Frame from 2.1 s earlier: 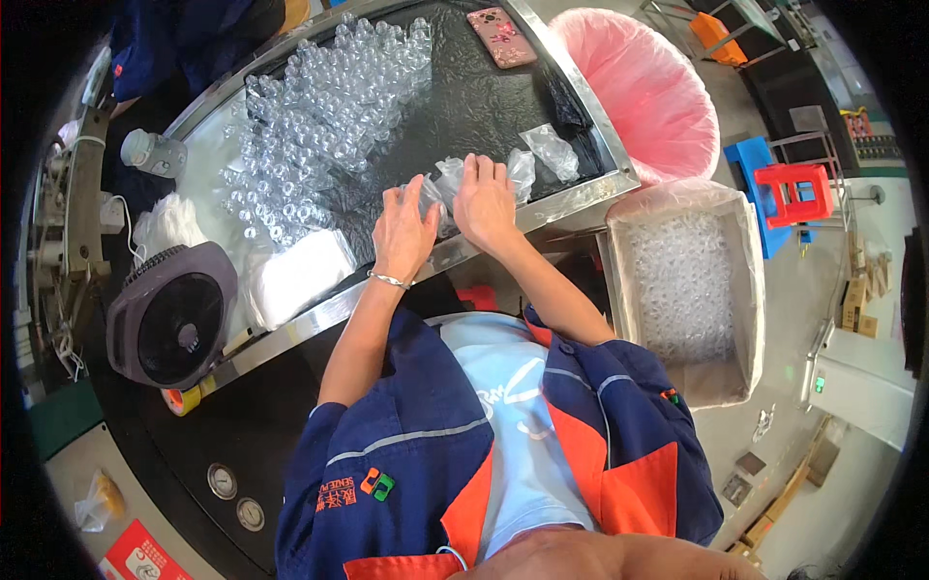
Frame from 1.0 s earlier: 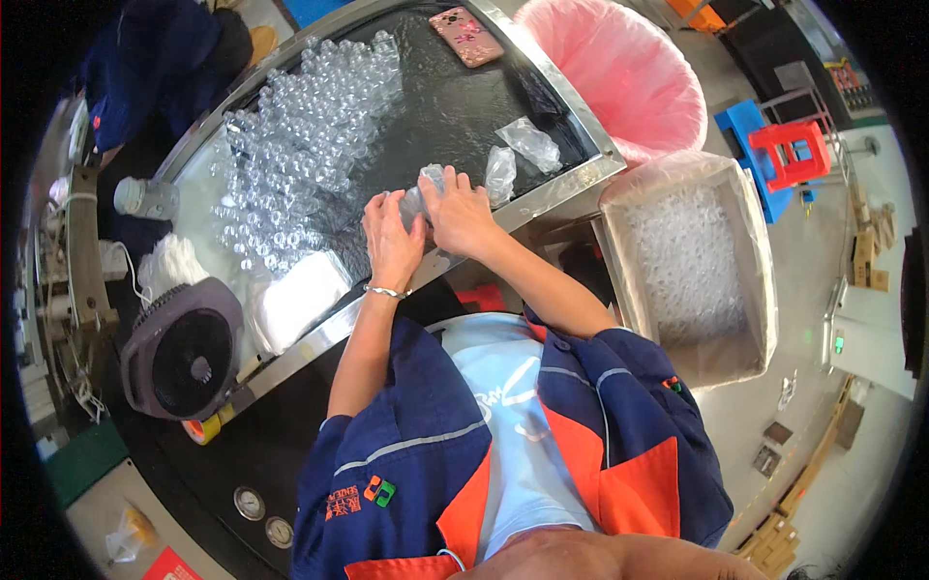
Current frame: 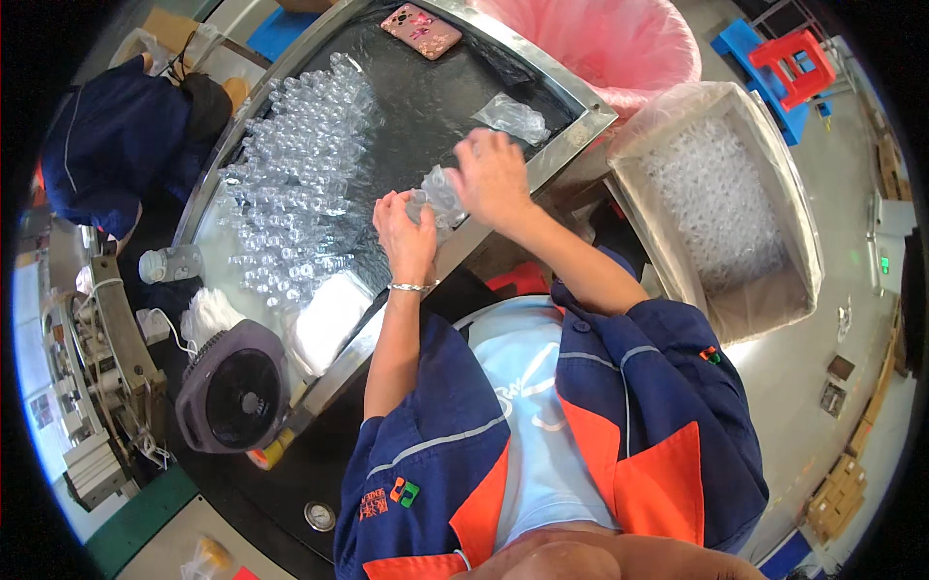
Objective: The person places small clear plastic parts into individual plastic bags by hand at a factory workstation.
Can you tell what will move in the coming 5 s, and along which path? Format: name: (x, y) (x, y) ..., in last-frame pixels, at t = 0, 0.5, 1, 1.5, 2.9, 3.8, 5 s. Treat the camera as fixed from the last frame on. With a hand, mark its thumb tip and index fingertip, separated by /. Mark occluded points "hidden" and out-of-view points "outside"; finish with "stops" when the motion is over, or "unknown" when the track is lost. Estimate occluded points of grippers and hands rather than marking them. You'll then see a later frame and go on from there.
bunch of bagged clear bottles: (437, 200) (440, 197) (442, 196) (451, 187) (500, 138) (530, 117) (530, 117)
bagged clear bottle: (467, 166) (447, 177) (439, 177) (453, 166) hidden hidden hidden
left hand: (423, 208)/(409, 194) (432, 204)/(418, 181) (435, 198)/(418, 174) (450, 196)/(422, 176) (494, 160)/(460, 144) (349, 296)/(332, 302) (350, 308)/(352, 307)
right hand: (450, 174)/(464, 150) (464, 187)/(464, 172) (445, 189)/(440, 160) (474, 187)/(482, 177) (540, 121)/(535, 103) (354, 255)/(340, 229) (365, 290)/(354, 287)

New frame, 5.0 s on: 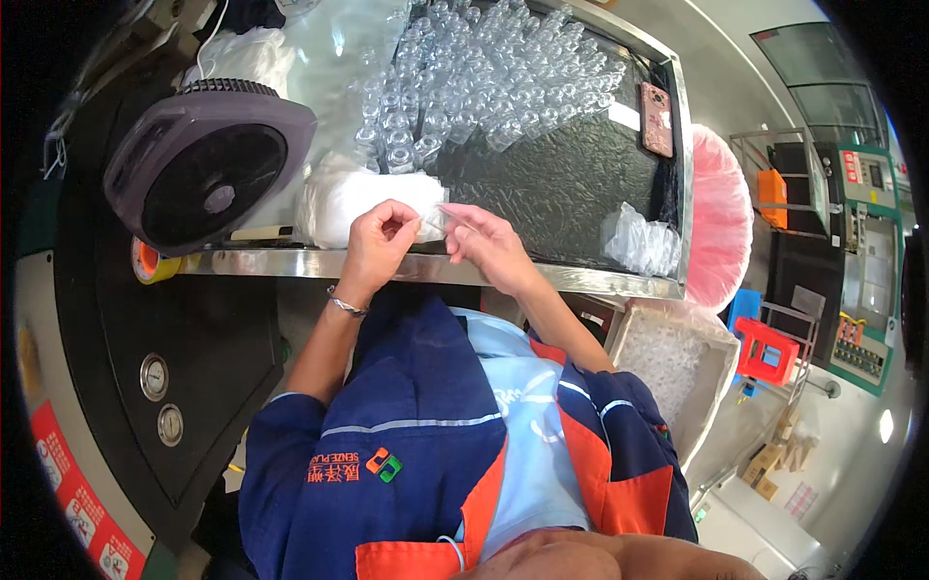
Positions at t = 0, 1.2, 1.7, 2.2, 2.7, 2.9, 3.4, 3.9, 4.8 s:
small clear plastic bottle: (450, 225) (540, 201) (600, 235) stops
small clear plastic bottle: hidden hidden hidden (479, 223) (473, 226) (489, 224) (580, 218) (591, 233) (591, 233)
small clear plastic bottle: hidden hidden hidden hidden hidden hidden hidden (526, 142) (466, 241)
small clear plastic bag: (427, 222) (548, 198) (604, 230) (604, 230) (604, 230) (604, 230) hidden hidden hidden
small clear plastic bag: hidden hidden (395, 206) (426, 214) (457, 217) (488, 216) (584, 215) (594, 229) (594, 229)
small clear plastic bag: hidden hidden hidden hidden hidden hidden hidden (398, 203) (447, 230)
left hand: (414, 221)/(415, 222) (453, 233)/(456, 217) (399, 212)/(389, 208) (421, 215)/(423, 213) (480, 250)/(478, 249) (487, 263)/(491, 259) (414, 218)/(408, 202) (392, 210)/(386, 211) (432, 224)/(432, 224)
right hand: (461, 229)/(440, 211) (539, 225)/(538, 206) (494, 162)/(504, 122) (474, 221)/(475, 203) (475, 239)/(473, 203) (510, 240)/(491, 198) (566, 227)/(577, 205) (507, 154)/(530, 134) (473, 233)/(447, 221)

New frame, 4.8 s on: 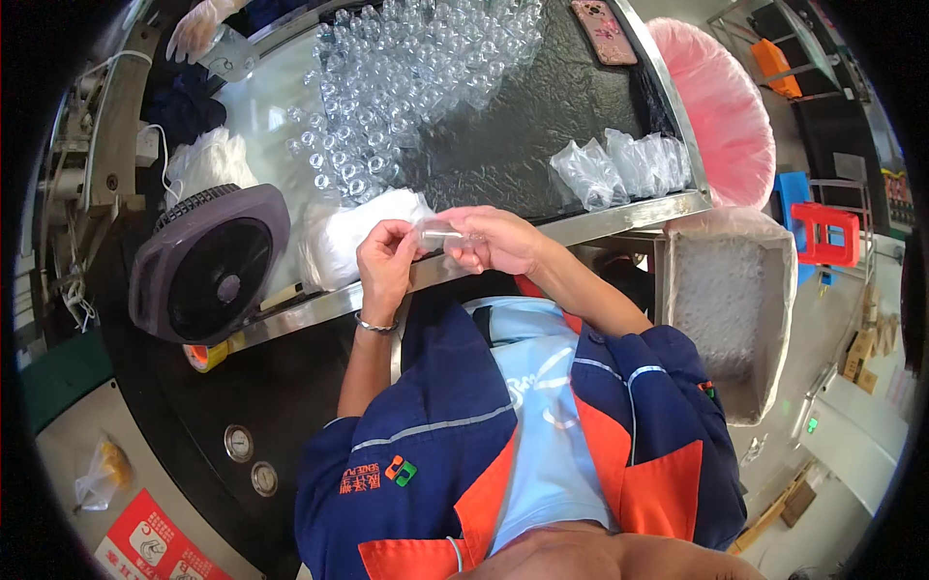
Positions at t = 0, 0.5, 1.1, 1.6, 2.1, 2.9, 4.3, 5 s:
small clear plastic bottle: (446, 236) (484, 191) (560, 181) stops
small clear plastic bottle: hidden hidden (483, 94) (427, 243) (442, 221) (535, 186) stops
small clear plastic bottle: hidden hidden hidden hidden hidden (503, 105) (512, 192) (512, 192)
small clear plastic bottle: hidden hidden hidden hidden hidden hidden (386, 167) (426, 241)
small clear plastic bag: (425, 233) (480, 189) (558, 177) (558, 177) (558, 177) hidden hidden hidden
small clear plastic bag: hidden hidden (379, 224) (407, 240) (435, 219) (531, 185) hidden hidden
left hand: (417, 231)/(417, 232) (458, 243)/(459, 232) (380, 229)/(375, 231) (398, 234)/(400, 229) (476, 252)/(477, 249) (381, 236)/(377, 238) (390, 237)/(380, 235) (402, 239)/(403, 239)
right hand: (452, 225)/(428, 223) (500, 202)/(480, 181) (485, 109)/(491, 84) (434, 238)/(412, 222) (451, 225)/(432, 203) (502, 110)/(513, 82) (406, 196)/(378, 167) (427, 225)/(404, 226)

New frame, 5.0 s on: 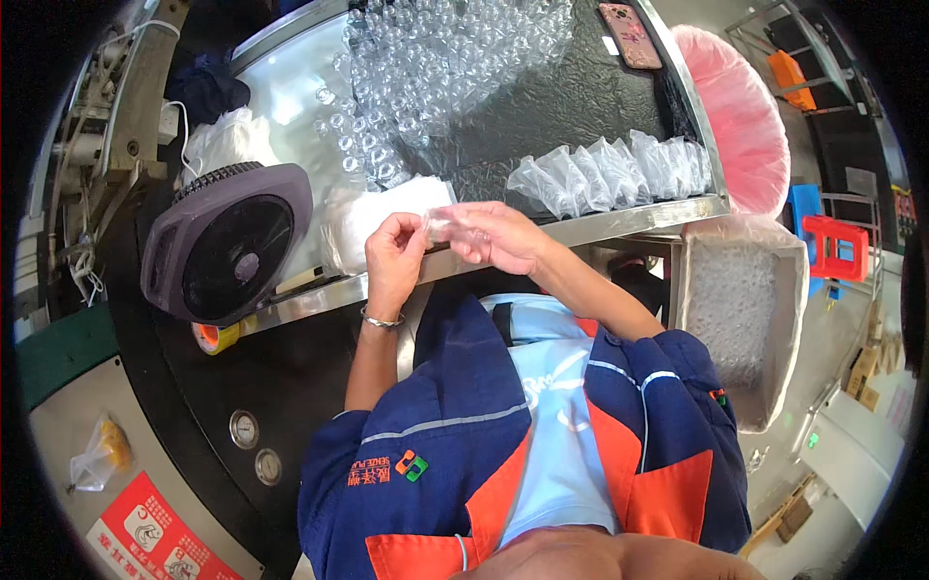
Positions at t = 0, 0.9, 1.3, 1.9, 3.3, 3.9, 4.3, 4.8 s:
small clear plastic bottle: (453, 229) (517, 194) (517, 194) (517, 194) hidden hidden hidden hidden
small clear plastic bottle: hidden hidden (435, 172) (465, 217) hidden hidden hidden hidden
bunch of bagged clear bottles: hidden hidden hidden hidden (547, 171) (549, 169) (527, 157) (646, 160)
left hand: (428, 227)/(428, 227) (414, 230)/(402, 224) (402, 229)/(401, 226) (464, 239)/(464, 239) (527, 174)/(506, 139) (539, 179)/(520, 144) (509, 174)/(499, 141) (625, 167)/(629, 130)
right hand: (455, 213)/(430, 214) (415, 198)/(382, 170) (443, 188)/(446, 167) (460, 202)/(452, 191) (575, 171)/(597, 157) (559, 168)/(580, 147) (546, 172)/(566, 147) (645, 186)/(684, 166)

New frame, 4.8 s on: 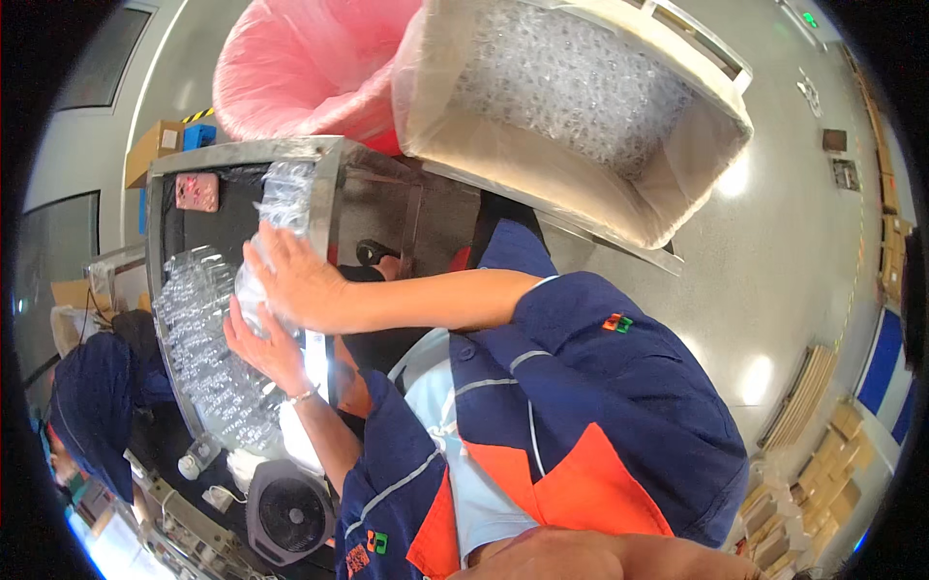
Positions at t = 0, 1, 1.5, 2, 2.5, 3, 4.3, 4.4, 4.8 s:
bunch of bagged clear bottles: (287, 191) (287, 191) (287, 191) (287, 191) (285, 219) (261, 239) (534, 143) (523, 143) hidden
bunch of bagged clear bottles: (253, 291) (481, 138) (483, 129) hidden hidden hidden hidden hidden hidden
left hand: (262, 306)/(232, 298) (477, 124)/(477, 116) (480, 122)/(479, 110) (494, 116)/(481, 92) (287, 258)/(266, 257) (269, 263)/(243, 267) (525, 153)/(528, 131) (521, 153)/(520, 131) (441, 250)/(437, 219)
right hand: (273, 297)/(256, 247) (483, 140)/(496, 119) (478, 137)/(492, 118) (488, 131)/(495, 109) (295, 195)/(275, 178) (270, 250)/(255, 200) (539, 149)/(547, 131) (527, 147)/(534, 129) (542, 156)/(541, 142)

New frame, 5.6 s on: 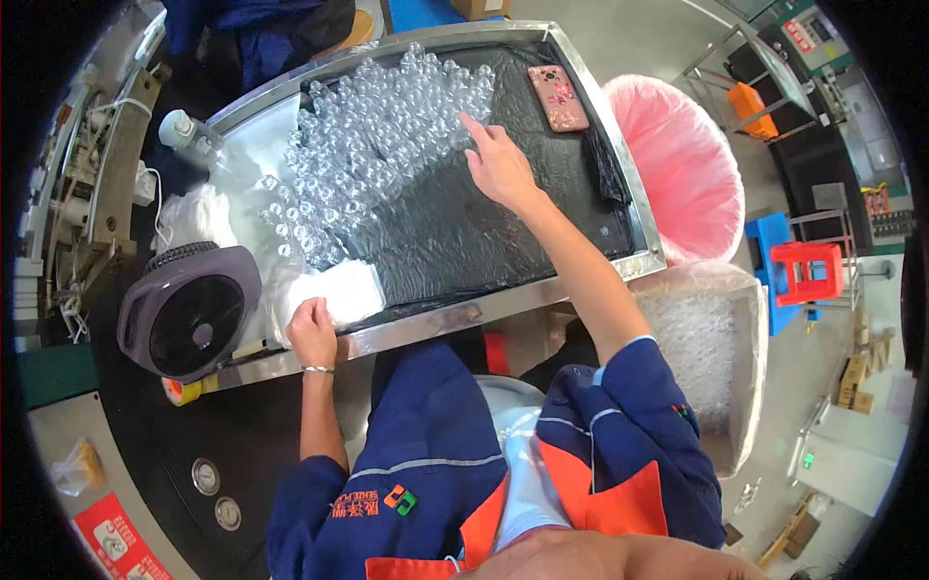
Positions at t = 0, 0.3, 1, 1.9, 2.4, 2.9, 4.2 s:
small clear plastic bottle: hidden (480, 149) (462, 225) (472, 245) (573, 226) stops
small clear plastic bottle: hidden hidden (454, 163) (454, 163) (461, 163) (469, 203) (493, 240)
small clear plastic bag: hidden (332, 294) (363, 294) (468, 243) (572, 223) stops
small clear plastic bag: hidden hidden hidden hidden (341, 291) (349, 297) (493, 236)
left hand: (323, 303)/(321, 304) (330, 301)/(328, 303) (362, 295)/(362, 294) (394, 306)/(385, 296) (340, 297)/(336, 299) (355, 300)/(353, 303) (373, 298)/(365, 288)
right hand: (468, 155)/(467, 121) (481, 158)/(494, 140) (474, 230)/(468, 221) (479, 253)/(472, 231) (458, 171)/(464, 145) (475, 220)/(490, 186) (493, 259)/(487, 241)

